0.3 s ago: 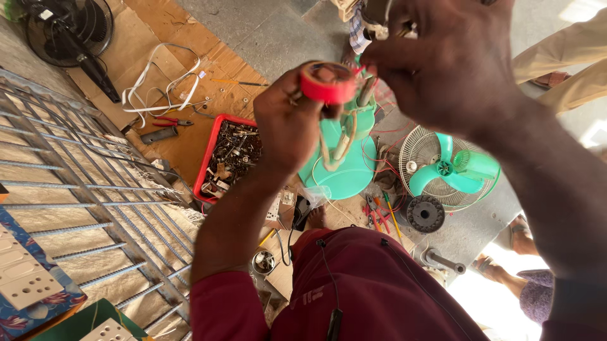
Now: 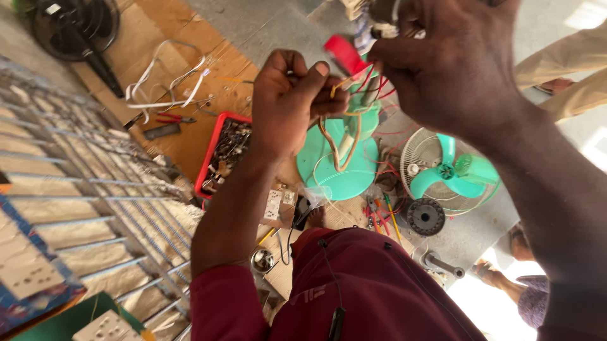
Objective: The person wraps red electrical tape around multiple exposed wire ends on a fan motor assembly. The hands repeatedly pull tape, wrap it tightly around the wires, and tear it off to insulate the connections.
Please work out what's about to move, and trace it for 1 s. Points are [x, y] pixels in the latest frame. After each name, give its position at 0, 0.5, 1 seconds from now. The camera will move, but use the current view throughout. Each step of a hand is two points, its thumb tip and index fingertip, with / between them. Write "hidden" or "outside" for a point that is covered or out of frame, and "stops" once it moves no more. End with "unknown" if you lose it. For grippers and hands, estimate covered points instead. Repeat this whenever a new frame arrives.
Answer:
red electrical tape roll: [344, 55] [350, 104] [350, 112]
left hand: [323, 70]/[312, 74] [365, 73]/[360, 70] [360, 75]/[358, 83]
right hand: [397, 66]/[382, 67] [391, 66]/[378, 63] [351, 100]/[359, 77]

